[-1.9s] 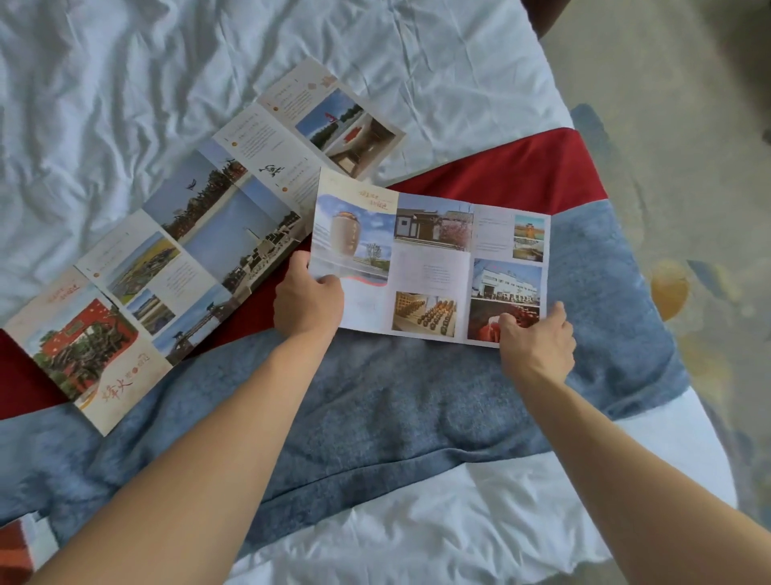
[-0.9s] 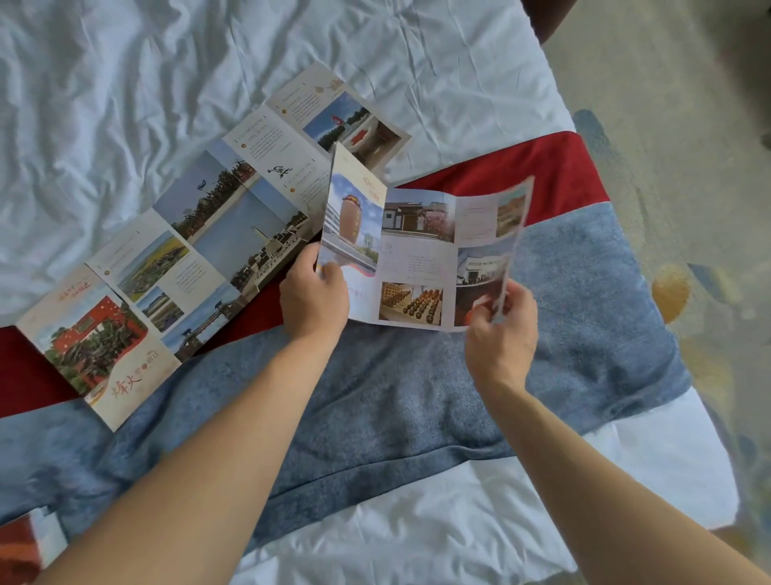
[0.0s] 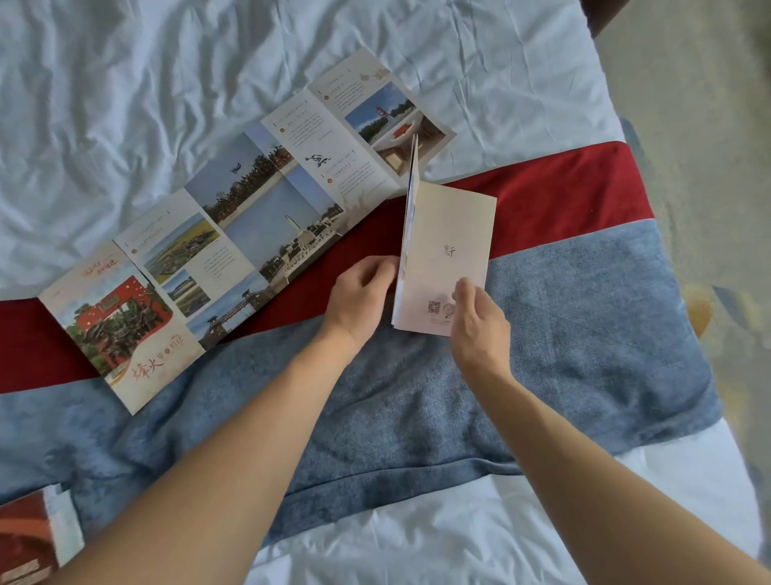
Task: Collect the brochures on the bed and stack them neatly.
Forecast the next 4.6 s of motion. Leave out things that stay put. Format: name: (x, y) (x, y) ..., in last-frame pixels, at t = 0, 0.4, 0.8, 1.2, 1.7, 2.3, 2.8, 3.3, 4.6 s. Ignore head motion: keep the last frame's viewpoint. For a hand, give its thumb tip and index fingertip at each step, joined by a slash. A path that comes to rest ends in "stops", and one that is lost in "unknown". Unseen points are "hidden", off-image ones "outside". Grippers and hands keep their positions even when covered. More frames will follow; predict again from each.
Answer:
brochure with brown jar cover: (442, 256) (406, 254) (390, 239) (434, 262) (421, 295) (372, 292) (134, 406) outside outside
left hand: (392, 253)/(411, 270) (356, 290)/(369, 271) (380, 279)/(380, 260) (399, 293)/(373, 238) (388, 334)/(393, 281) (338, 330)/(340, 285) (122, 464)/(101, 420) outside outside
right hand: (463, 282)/(444, 303) (439, 294)/(461, 284) (434, 265)/(416, 270) (446, 318)/(445, 289) (429, 339)/(437, 286) (395, 336)/(385, 289) (176, 448)/(151, 400) outside/(24, 538) outside/(19, 564)

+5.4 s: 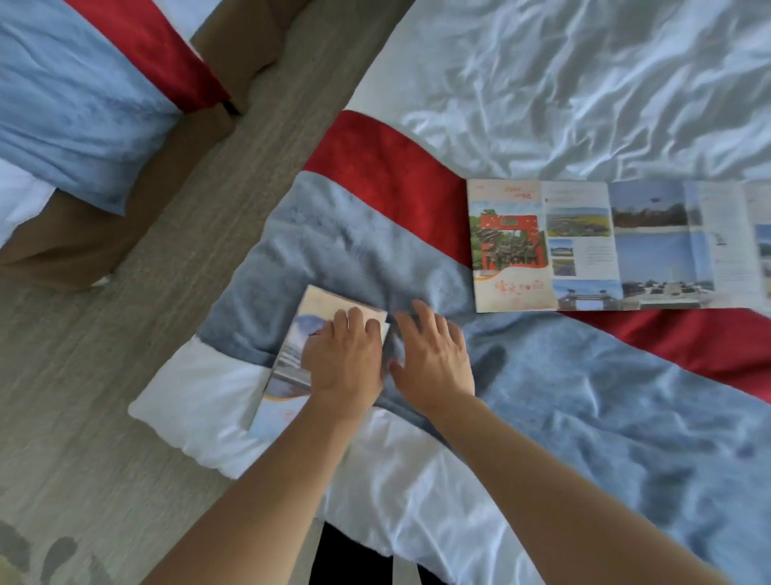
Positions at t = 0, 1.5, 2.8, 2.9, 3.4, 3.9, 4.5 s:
brochure with red gate cover: (644, 245) (630, 248) (572, 271) (591, 277) (606, 298) (593, 310) (440, 310)
left hand: (383, 349)/(374, 331) (551, 243)/(551, 241) (567, 247)/(575, 250) (592, 259)/(595, 264) (614, 303)/(615, 258) (593, 317)/(613, 277) (425, 331)/(428, 293)
right hand: (403, 360)/(409, 316) (664, 327)/(690, 295) (693, 328)/(710, 317) (703, 333)/(709, 323) (661, 338)/(690, 305) (637, 345)/(655, 309) (457, 359)/(461, 313)

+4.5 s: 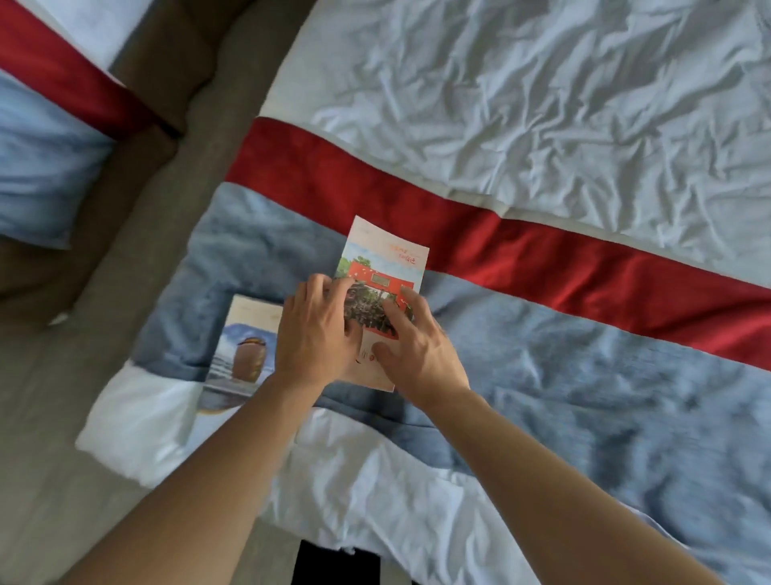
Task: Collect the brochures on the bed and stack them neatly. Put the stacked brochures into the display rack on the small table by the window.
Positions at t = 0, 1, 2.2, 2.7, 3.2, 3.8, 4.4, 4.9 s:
brochure with red gate cover: (375, 303) (267, 374) (266, 376) (268, 376) (270, 375) (269, 377) (275, 242) outside
left hand: (350, 325)/(348, 286) (243, 400)/(244, 347) (271, 440)/(250, 344) (264, 404)/(245, 338) (267, 399)/(228, 327) (260, 402)/(235, 335) (274, 276)/(217, 160) unknown
right hand: (384, 349)/(385, 302) (268, 411)/(274, 368) (274, 410)/(290, 317) (285, 397)/(305, 345) (281, 402)/(303, 339) (275, 405)/(300, 338) (294, 277)/(321, 169) unknown

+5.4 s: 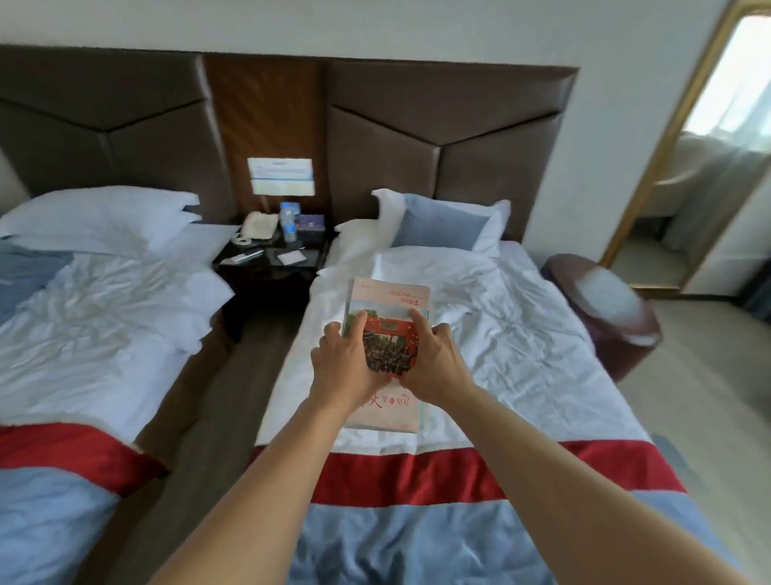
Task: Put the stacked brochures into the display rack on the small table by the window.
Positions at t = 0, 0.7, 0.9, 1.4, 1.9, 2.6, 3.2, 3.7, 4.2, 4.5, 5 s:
brochure with red gate cover: (387, 350) outside outside outside outside outside outside outside outside outside outside
left hand: (396, 371)/(363, 312) outside outside outside outside outside outside outside outside outside outside
right hand: (398, 371)/(415, 306) outside outside unknown

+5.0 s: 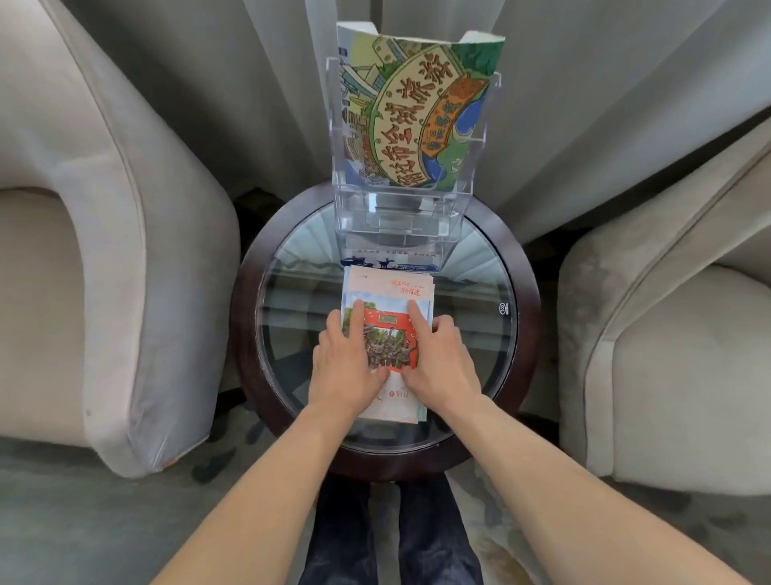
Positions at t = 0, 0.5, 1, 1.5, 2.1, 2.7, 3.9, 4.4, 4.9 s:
brochure with red gate cover: (385, 344) (387, 343) (387, 343) (385, 342) (403, 323) (393, 291) (415, 104) (415, 161) (412, 171)
left hand: (388, 367)/(357, 304) (393, 368)/(375, 307) (374, 348)/(364, 324) (352, 336)/(350, 322) (355, 320)/(364, 307) (336, 298)/(342, 294) (360, 82)/(357, 88) (360, 146)/(360, 142) (368, 159)/(363, 147)
right hand: (406, 367)/(413, 305) (403, 369)/(401, 320) (399, 353)/(411, 339) (397, 350)/(418, 331) (426, 324)/(434, 309) (429, 305)/(421, 300) (483, 87)/(466, 88) (466, 150)/(454, 156) (462, 159)/(464, 148)

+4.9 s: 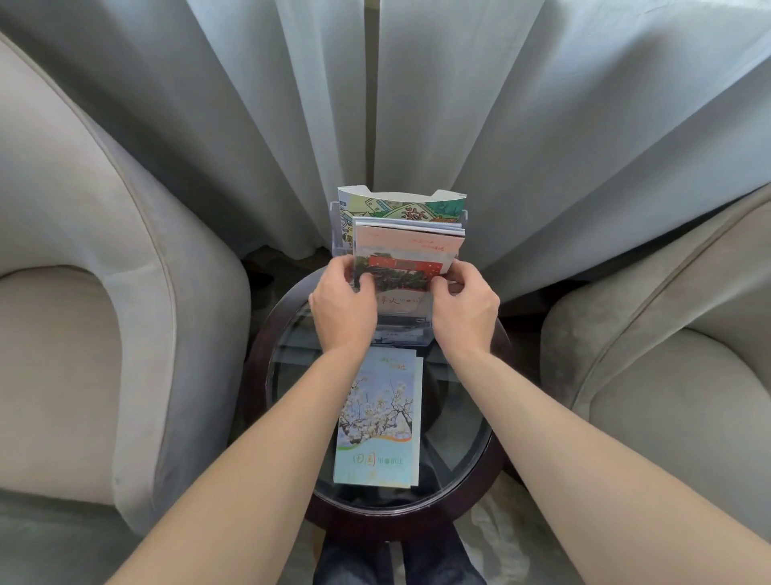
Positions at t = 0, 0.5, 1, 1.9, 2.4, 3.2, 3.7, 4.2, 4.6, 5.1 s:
brochure with red gate cover: (402, 270) (410, 268) (417, 265) (417, 268) (413, 241) stops
pale blue blossom brochures: (379, 417) (379, 417) (379, 417) (379, 417) (382, 417) (381, 389) (393, 292) (407, 291) (401, 302) (403, 296)
left hand: (365, 273)/(361, 261) (380, 281)/(364, 252) (393, 282)/(368, 249) (380, 289)/(353, 250) (370, 402)/(341, 385) (343, 373)/(345, 367) (342, 266)/(339, 270) (356, 269)/(359, 269) (354, 290)/(356, 286) (382, 313)/(344, 271)
right hand: (440, 273)/(443, 261) (432, 281)/(463, 249) (435, 279)/(460, 240) (436, 291)/(474, 252) (405, 401)/(426, 381) (424, 364)/(424, 361) (448, 266)/(452, 263) (460, 271)/(461, 268) (446, 286)/(448, 283) (435, 298)/(450, 269)

